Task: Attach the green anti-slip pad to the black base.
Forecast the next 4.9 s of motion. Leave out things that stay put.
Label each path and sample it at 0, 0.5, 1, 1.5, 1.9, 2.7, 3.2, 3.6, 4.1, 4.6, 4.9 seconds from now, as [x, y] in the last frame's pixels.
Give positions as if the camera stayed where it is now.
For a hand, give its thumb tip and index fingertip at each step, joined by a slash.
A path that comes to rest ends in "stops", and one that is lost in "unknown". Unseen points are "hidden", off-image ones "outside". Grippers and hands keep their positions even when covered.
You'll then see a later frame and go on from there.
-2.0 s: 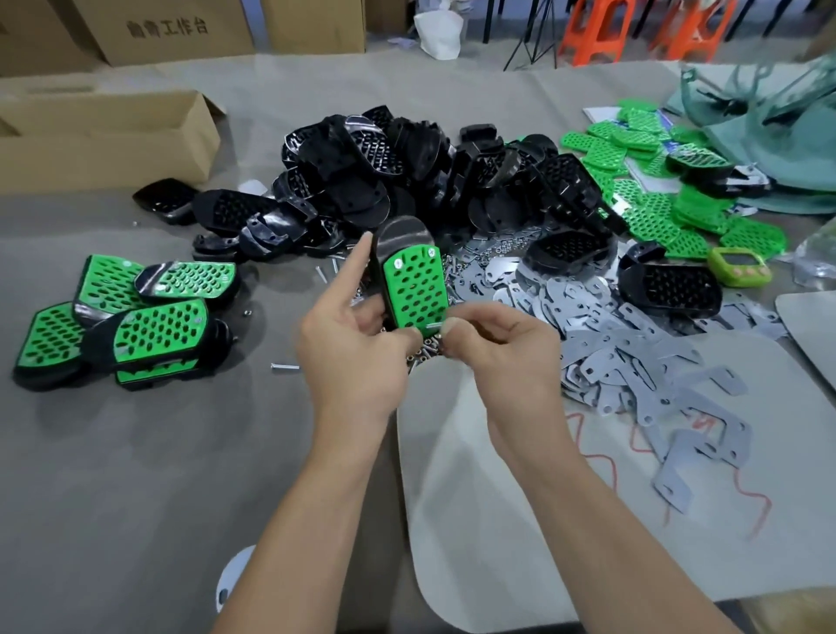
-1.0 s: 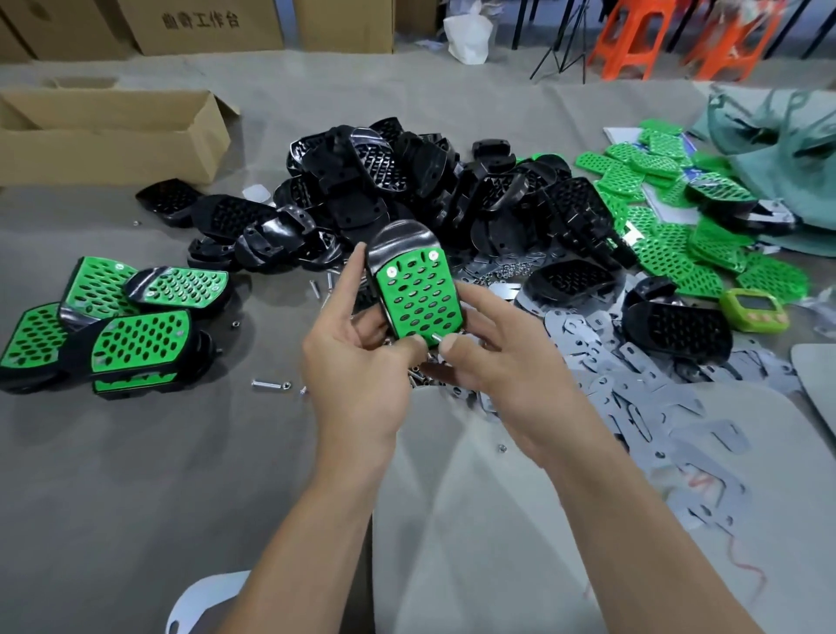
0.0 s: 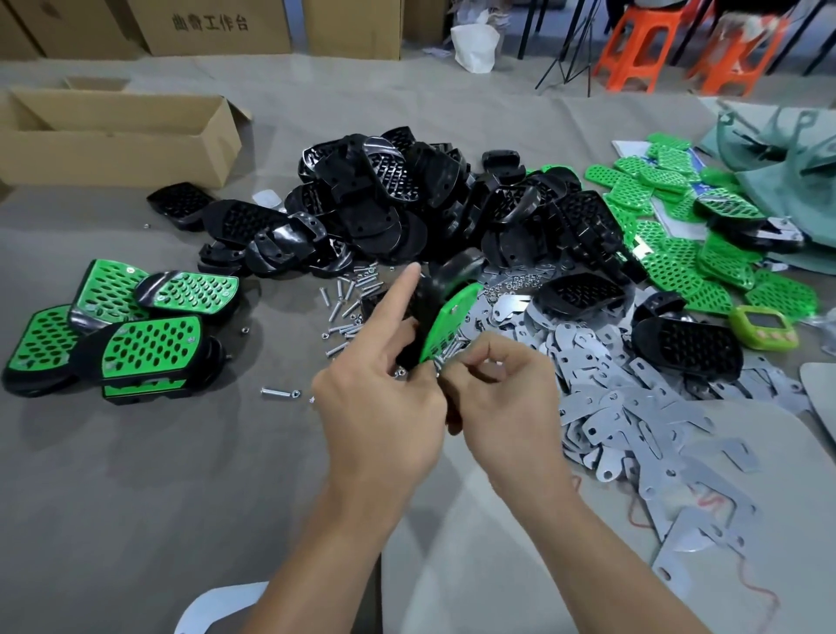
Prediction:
black base with green perforated pad: [444, 307] [411, 306] [415, 320] [447, 368] [451, 385] [464, 404] [454, 404] [459, 404] [468, 393] [480, 407] [487, 379]
small silver screw: hidden hidden hidden hidden [466, 439] hidden hidden [457, 459] [465, 453] [473, 465] [456, 428]
left hand: [425, 374]/[410, 257] [422, 371]/[388, 293] [418, 388]/[403, 307] [413, 340]/[439, 345] [427, 357]/[433, 326] [454, 370]/[463, 352] [453, 385]/[456, 349] [458, 387]/[470, 353] [447, 384]/[477, 338] [463, 399]/[484, 344] [478, 371]/[481, 341]
right hand: [451, 376]/[458, 387] [431, 353]/[466, 333] [424, 360]/[426, 343] [464, 407]/[456, 391] [480, 356]/[461, 357] [473, 364]/[459, 369] [461, 384]/[446, 368] [467, 386]/[453, 363] [492, 374]/[463, 351] [494, 369]/[467, 361] [505, 348]/[477, 332]

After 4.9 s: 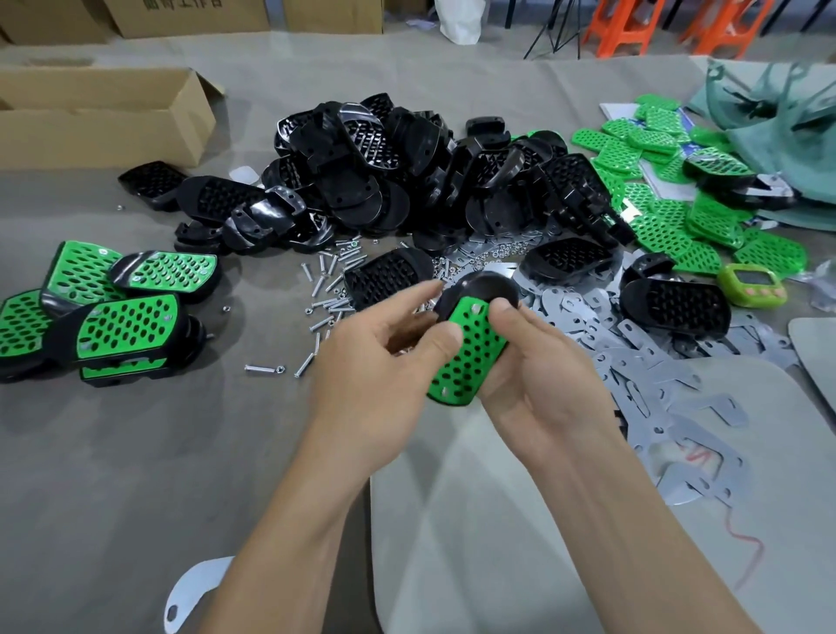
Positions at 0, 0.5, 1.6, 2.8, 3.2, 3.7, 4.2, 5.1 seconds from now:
black base with green perforated pad: [469, 340] [455, 329] [442, 370] [436, 359] [438, 344] [445, 342] [452, 359] [455, 379]
small silver screw: [439, 391] hidden hidden hidden hidden hidden [449, 421] [464, 425]
left hand: [458, 330]/[461, 302] [446, 336]/[451, 337] [448, 359]/[441, 321] [431, 315]/[427, 301] [411, 302]/[429, 293] [411, 307]/[454, 325] [441, 342]/[460, 307] [450, 353]/[458, 324]
right hand: [486, 309]/[459, 295] [469, 339]/[451, 293] [455, 353]/[440, 329] [464, 352]/[442, 305] [448, 381]/[434, 289] [466, 352]/[443, 295] [485, 357]/[452, 312] [467, 354]/[446, 337]

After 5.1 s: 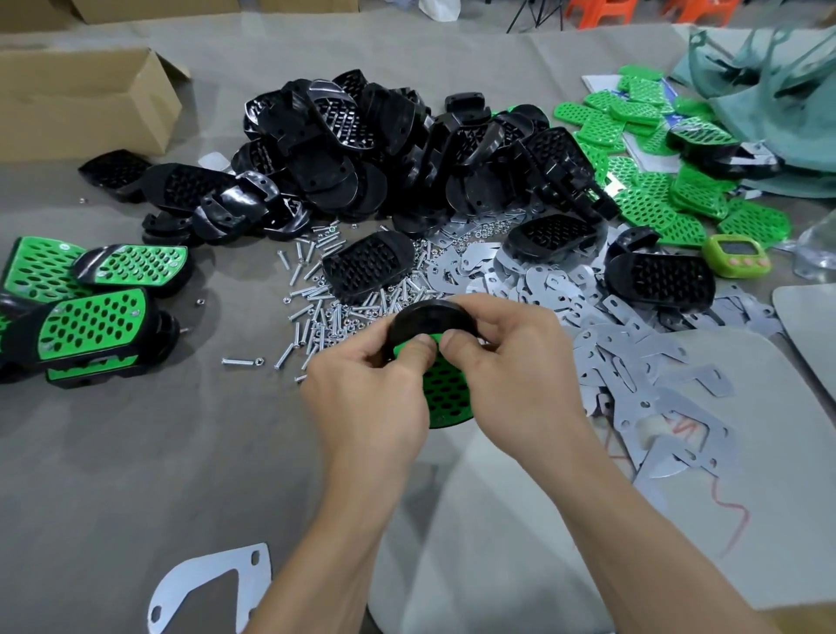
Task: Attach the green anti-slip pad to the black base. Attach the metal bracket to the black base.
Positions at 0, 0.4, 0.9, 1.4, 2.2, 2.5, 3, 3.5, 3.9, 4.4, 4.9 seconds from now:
black base with green perforated pad: [436, 363] [448, 354] [439, 366] [439, 380] [449, 366] [440, 372] [445, 446] [445, 456] [454, 430] [449, 421] [452, 433]
hook-shaped metal bracket: hidden hidden hidden hidden hidden hidden hidden hidden hidden [565, 384] [516, 408]
small silver screw: [446, 409] [453, 410] [447, 421] [437, 438] [459, 428] [427, 431] hidden hidden hidden hidden hidden
left hand: [430, 336]/[436, 306] [432, 336]/[444, 306] [418, 349]/[431, 320] [410, 358]/[429, 333] [416, 372]/[441, 320] [434, 370]/[442, 310] [426, 495]/[465, 476] [455, 500]/[470, 384] [491, 443]/[427, 422] [492, 439]/[431, 371] [458, 438]/[444, 382]
right hand: [448, 337]/[425, 321] [463, 326]/[438, 300] [440, 341]/[424, 312] [462, 366]/[436, 333] [476, 380]/[451, 306] [474, 370]/[464, 329] [527, 475]/[481, 452] [466, 461]/[464, 423] [555, 392]/[552, 342] [564, 392]/[545, 376] [520, 374]/[540, 366]

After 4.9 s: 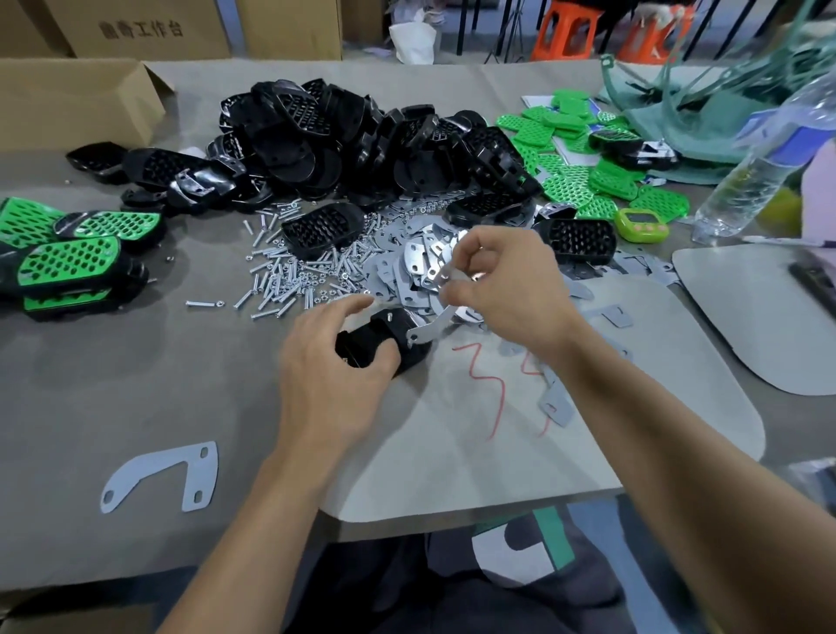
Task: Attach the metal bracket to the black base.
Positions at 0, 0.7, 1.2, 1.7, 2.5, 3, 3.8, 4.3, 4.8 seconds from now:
black base with green perforated pad: [384, 342] [366, 348] stops
hook-shaped metal bracket: [438, 320] [391, 349] [388, 350] [389, 356] [379, 363] [371, 366] stops
left hand: [387, 342]/[376, 298] [352, 324]/[351, 318] [346, 323]/[337, 347] [347, 337]/[347, 336] [346, 361]/[345, 347] [342, 358]/[344, 359] [331, 373]/[348, 356] [336, 363]/[342, 350] [340, 368]/[343, 361]
right hand: [441, 292]/[455, 281] [412, 302]/[409, 315] [403, 309]/[406, 326] [401, 315]/[413, 330] [383, 328]/[411, 332] [397, 329]/[398, 327] [396, 319]/[403, 326] stops

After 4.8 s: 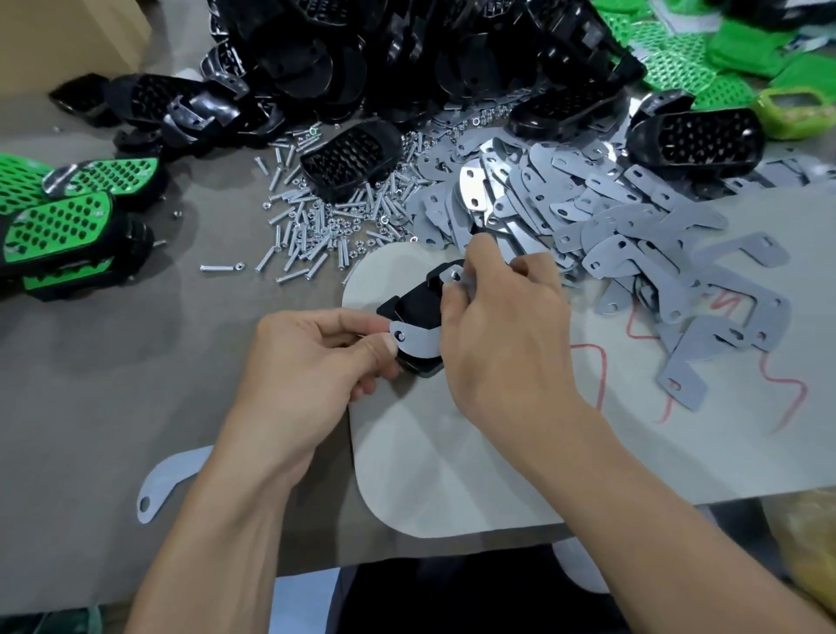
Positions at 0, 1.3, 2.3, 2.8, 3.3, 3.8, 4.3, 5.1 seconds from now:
black base with green perforated pad: [421, 320] [421, 320] [421, 320] [421, 320] [421, 320] [436, 316] [426, 307] [425, 300]
hook-shaped metal bracket: [428, 341] [436, 339] [431, 338] [430, 342] [429, 343] [453, 326] [445, 319] [451, 298]
left hand: [388, 341]/[391, 335] [395, 343]/[386, 334] [415, 334]/[408, 331] [395, 346]/[399, 333] [399, 345]/[368, 330] [427, 331]/[420, 318] [434, 347]/[416, 337] [434, 337]/[413, 230]
right hand: [451, 281]/[465, 283] [454, 274]/[470, 278] [458, 269]/[473, 272] [464, 283]/[445, 278] [465, 278]/[440, 272] [484, 314]/[475, 269] [449, 281]/[418, 267] [442, 290]/[412, 245]

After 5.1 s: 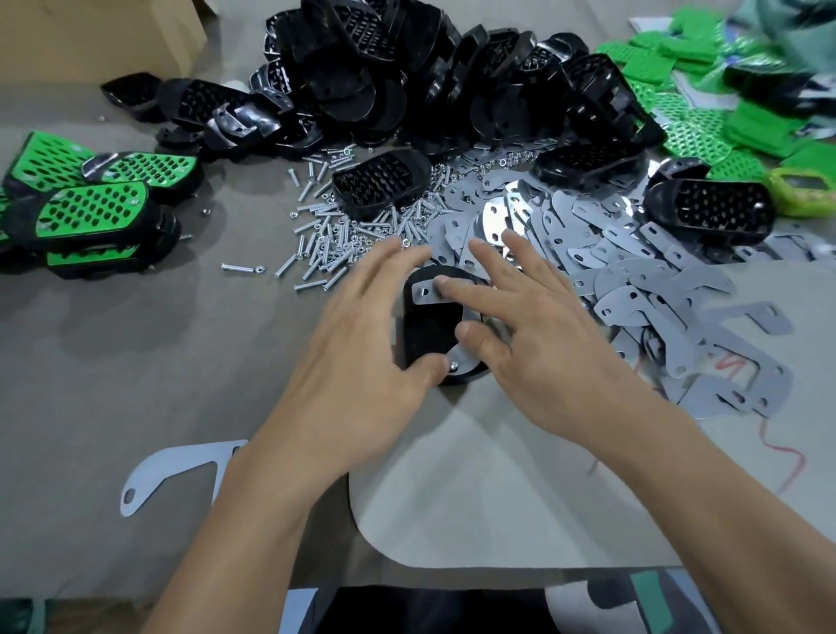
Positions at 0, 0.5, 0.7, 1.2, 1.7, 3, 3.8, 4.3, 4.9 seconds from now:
black base with green perforated pad: [441, 325] [451, 327] [452, 326] [449, 324] [451, 318] [451, 318] [451, 318] [451, 318] [461, 327]
hook-shaped metal bracket: [468, 327] [475, 327] [473, 323] [472, 321] [465, 285] [465, 285] [465, 285] [465, 285] [487, 326]
hook-shaped metal bracket: hidden hidden hidden [461, 108] [433, 226] [420, 299] [432, 329] [436, 342] [438, 343]
left hand: [443, 363]/[437, 257] [450, 356]/[468, 270] [457, 350]/[472, 258] [453, 359]/[469, 267] [352, 204]/[395, 232] [395, 299]/[416, 271] [422, 314]/[436, 272] [428, 317]/[435, 284] [448, 320]/[445, 283]
right hand: [456, 318]/[432, 271] [504, 162]/[481, 165] [442, 200]/[473, 198] [466, 59]/[486, 55] [442, 236]/[442, 229] [428, 335]/[426, 335] [459, 380]/[446, 378] [508, 371]/[499, 347] [467, 392]/[462, 360]

